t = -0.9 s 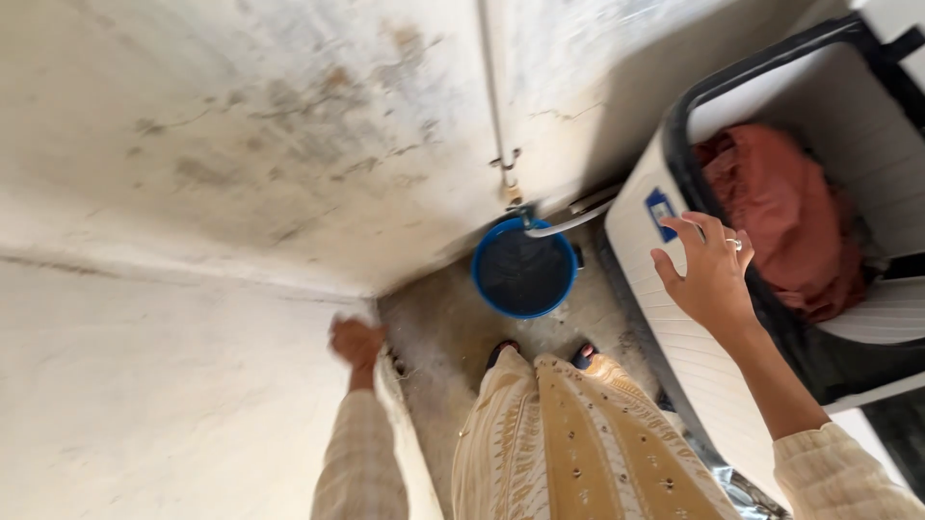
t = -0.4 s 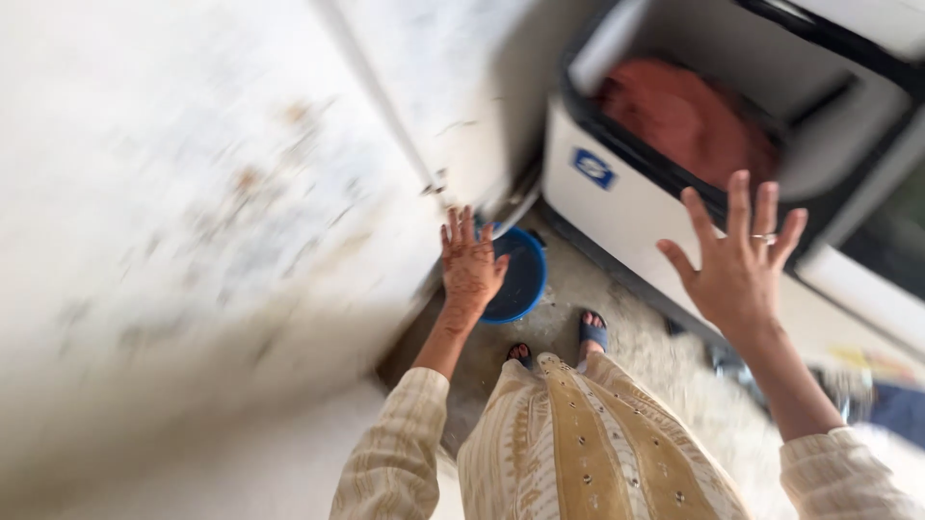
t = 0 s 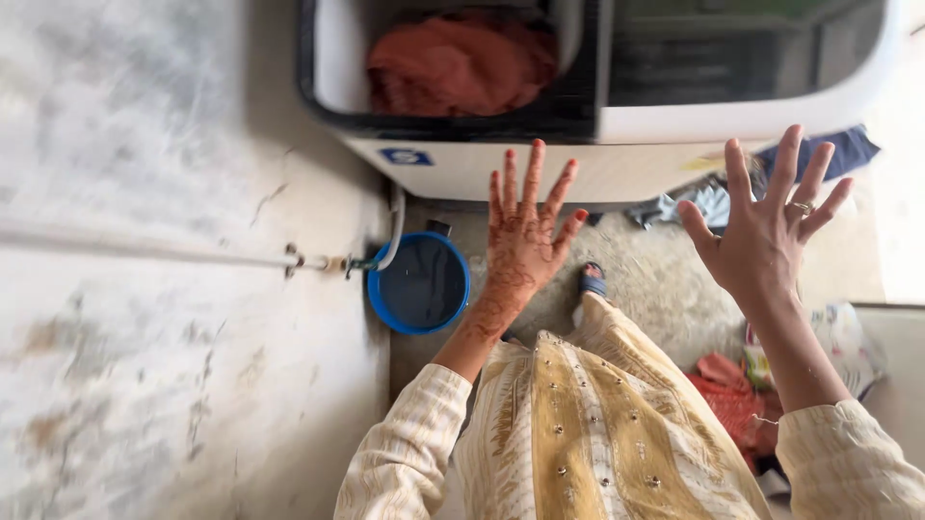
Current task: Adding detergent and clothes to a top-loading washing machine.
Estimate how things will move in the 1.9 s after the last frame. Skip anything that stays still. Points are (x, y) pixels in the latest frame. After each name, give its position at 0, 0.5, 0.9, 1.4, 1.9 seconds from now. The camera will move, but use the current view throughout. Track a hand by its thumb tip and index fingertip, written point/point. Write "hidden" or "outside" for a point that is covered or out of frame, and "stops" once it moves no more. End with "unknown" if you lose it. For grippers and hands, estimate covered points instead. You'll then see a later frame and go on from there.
left hand: (586, 218)/(573, 163) (737, 211)/(744, 168) (820, 221)/(819, 194) (765, 227)/(756, 219) (748, 195)/(748, 183)
right hand: (678, 208)/(727, 150) (841, 213)/(910, 158) outside (876, 220)/(879, 209) (802, 251)/(799, 249)

